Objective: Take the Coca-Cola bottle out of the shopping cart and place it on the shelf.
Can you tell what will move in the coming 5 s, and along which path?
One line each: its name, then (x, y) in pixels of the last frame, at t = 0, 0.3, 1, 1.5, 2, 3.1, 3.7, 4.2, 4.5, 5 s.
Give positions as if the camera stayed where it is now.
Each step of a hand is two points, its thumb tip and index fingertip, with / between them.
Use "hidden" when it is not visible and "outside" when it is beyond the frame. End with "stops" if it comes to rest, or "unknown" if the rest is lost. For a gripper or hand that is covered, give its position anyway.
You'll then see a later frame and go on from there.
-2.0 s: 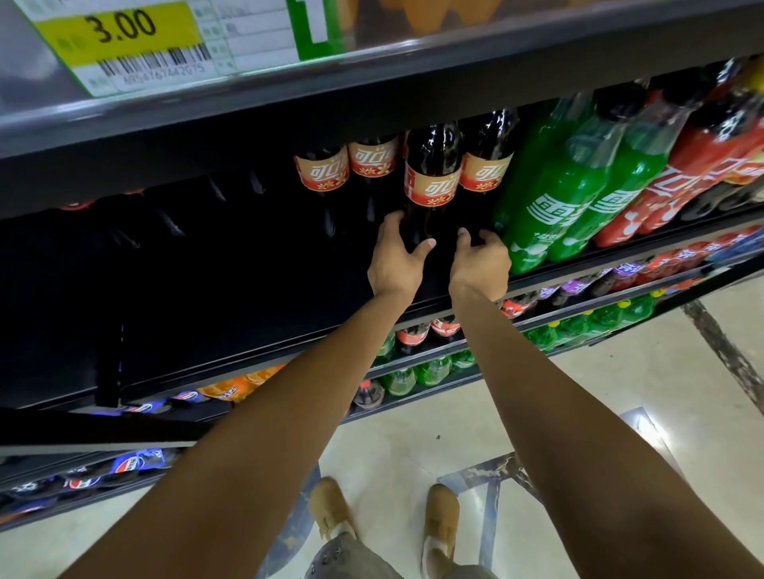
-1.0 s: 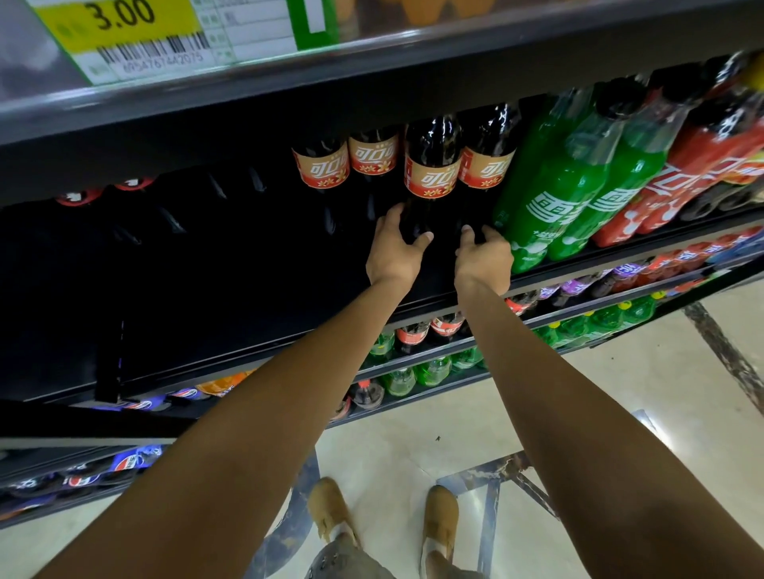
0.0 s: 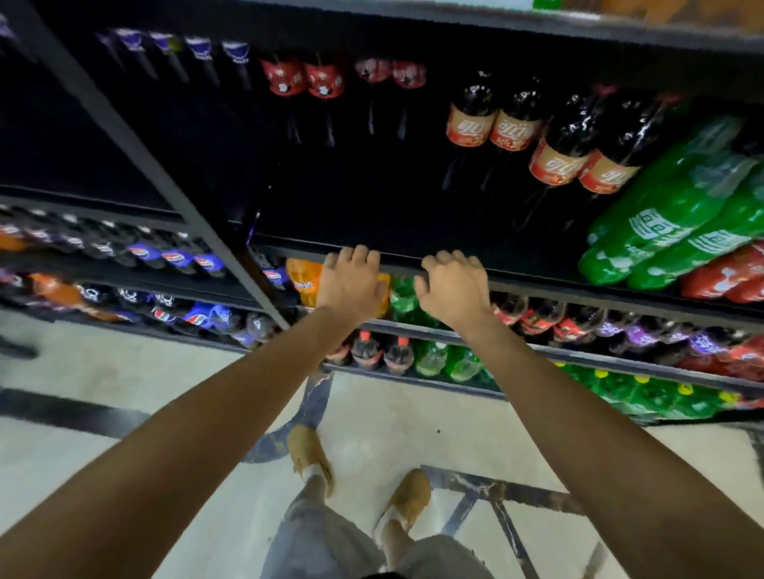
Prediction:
left hand: (381, 277)/(371, 255) (244, 325)/(235, 311) outside outside outside outside outside outside outside outside
right hand: (419, 274)/(429, 267) (291, 314)/(303, 307) outside outside outside outside outside outside outside outside

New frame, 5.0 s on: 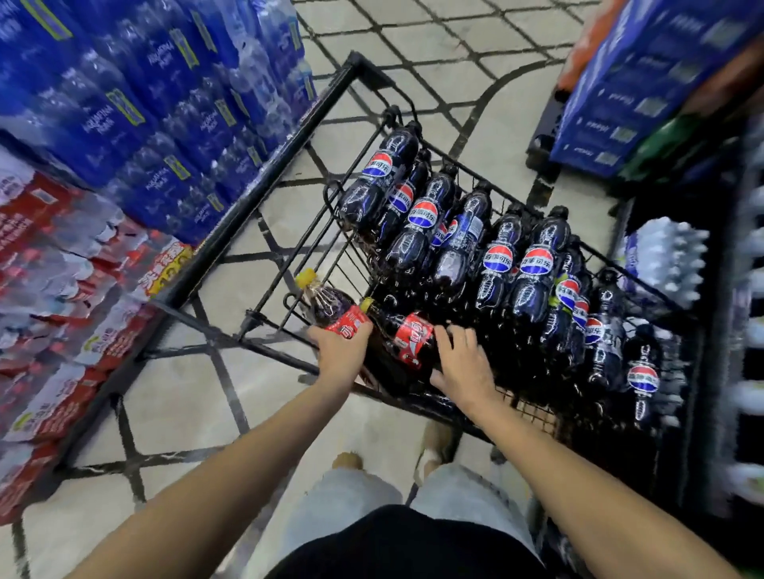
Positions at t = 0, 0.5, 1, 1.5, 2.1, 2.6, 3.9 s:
red-label Coca-Cola bottle with yellow cap: (357, 334) (376, 350) outside hidden hidden hidden hidden
red-label Coca-Cola bottle with yellow cap: (421, 343) (483, 409) outside hidden hidden hidden hidden
left hand: (368, 321)/(323, 326) (411, 328)/(370, 299) outside unknown
right hand: (436, 370)/(438, 327) (468, 417)/(529, 390) outside unknown

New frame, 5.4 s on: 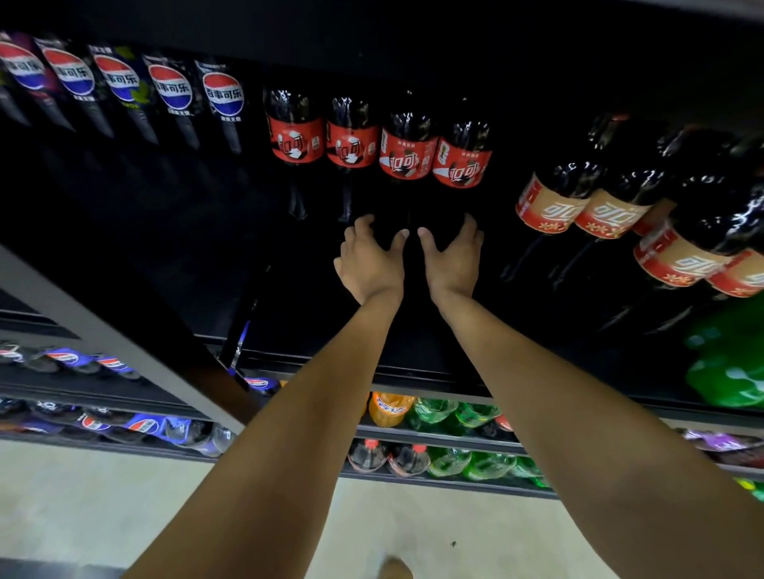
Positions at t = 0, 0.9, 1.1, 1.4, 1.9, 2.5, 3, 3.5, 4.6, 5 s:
left hand: (399, 225)/(366, 215) (372, 338)/(352, 309) (305, 450)/(284, 423) outside/(44, 548) outside unknown
right hand: (423, 224)/(470, 212) (409, 300)/(422, 290) (354, 399)/(370, 377) (126, 559)/(159, 520) outside unknown

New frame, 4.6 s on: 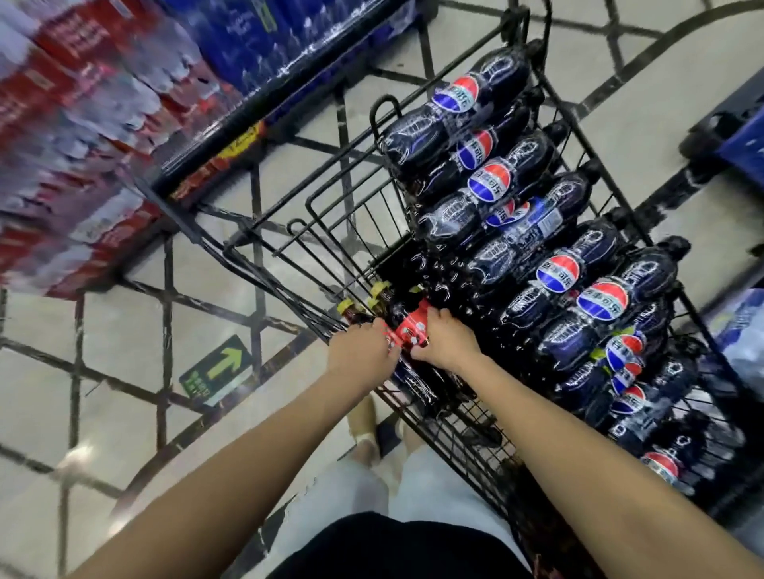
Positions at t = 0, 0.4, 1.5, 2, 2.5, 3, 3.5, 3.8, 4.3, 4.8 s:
red-label Coca-Cola bottle with yellow cap: (392, 353) (394, 345) (395, 328) (357, 371) outside outside outside outside outside hidden
red-label Coca-Cola bottle with yellow cap: (420, 337) (433, 336) (448, 341) (441, 412) outside outside outside outside outside hidden
left hand: (399, 338)/(376, 330) (387, 329)/(358, 322) (412, 322)/(387, 315) (405, 351)/(394, 311) outside outside outside outside outside unknown
right hand: (411, 349)/(431, 311) (418, 348)/(433, 320) (439, 355)/(446, 333) (431, 394)/(470, 366) outside outside outside outside outside unknown

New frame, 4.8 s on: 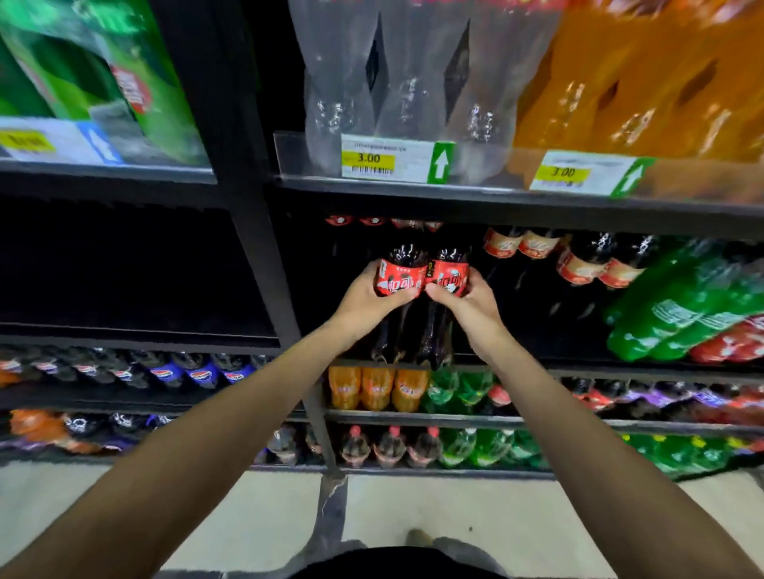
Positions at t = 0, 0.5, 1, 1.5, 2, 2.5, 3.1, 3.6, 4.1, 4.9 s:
red-label Coca-Cola bottle with yellow cap: (398, 290) (405, 281) (400, 282) (358, 259) (334, 238) (334, 234) (336, 236) hidden hidden hidden
red-label Coca-Cola bottle with yellow cap: (444, 290) (447, 281) (440, 283) (395, 265) (370, 240) (372, 236) (371, 234) (371, 234) hidden hidden
left hand: (414, 292)/(399, 267) (411, 284)/(387, 254) (410, 318)/(371, 289) (366, 294)/(339, 285) (341, 272)/(315, 263) (342, 271)/(314, 261) (371, 365)/(356, 340) (203, 509)/(175, 492) outside outside
right hand: (426, 290)/(440, 270) (422, 292)/(440, 254) (421, 319)/(439, 288) (384, 302)/(401, 283) (362, 280)/(378, 265) (363, 277)/(380, 262) (380, 358)/(384, 343) (242, 481)/(244, 464) outside outside

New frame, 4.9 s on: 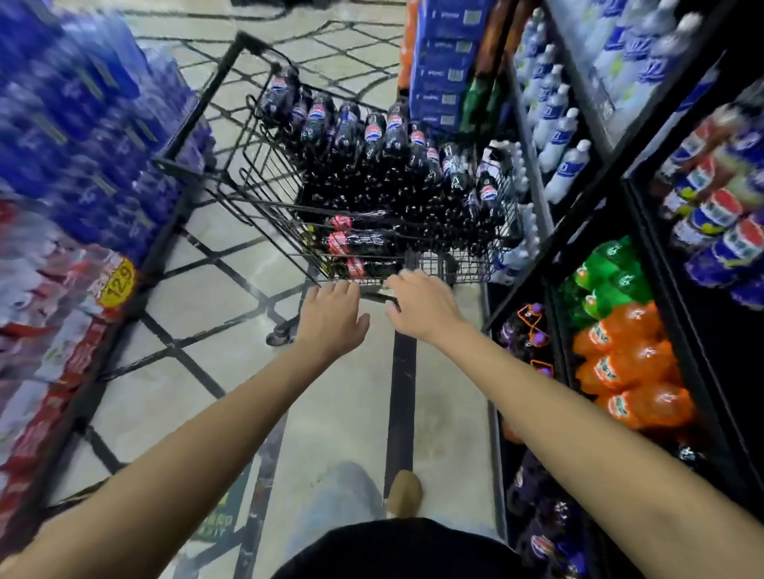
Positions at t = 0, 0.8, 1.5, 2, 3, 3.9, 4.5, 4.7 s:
red-label Coca-Cola bottle with yellow cap: (356, 244) (356, 244) (356, 244) (350, 243) (357, 234) (381, 151) (434, 233) (444, 260)
red-label Coca-Cola bottle with yellow cap: (356, 222) (356, 222) (356, 222) (364, 221) (373, 206) (421, 157) (479, 251) (490, 288)
left hand: (365, 312)/(353, 294) (336, 195)/(322, 194) (334, 219)/(319, 223) (341, 232)/(329, 228) (340, 222)/(336, 218) (366, 97)/(366, 114) (426, 167)/(434, 187) (443, 219)/(447, 231)
right hand: (388, 296)/(391, 284) (356, 189)/(359, 185) (358, 227)/(348, 211) (370, 229)/(366, 210) (373, 218)/(377, 199) (406, 170)/(423, 156) (456, 259)/(471, 249) (467, 291)/(481, 286)

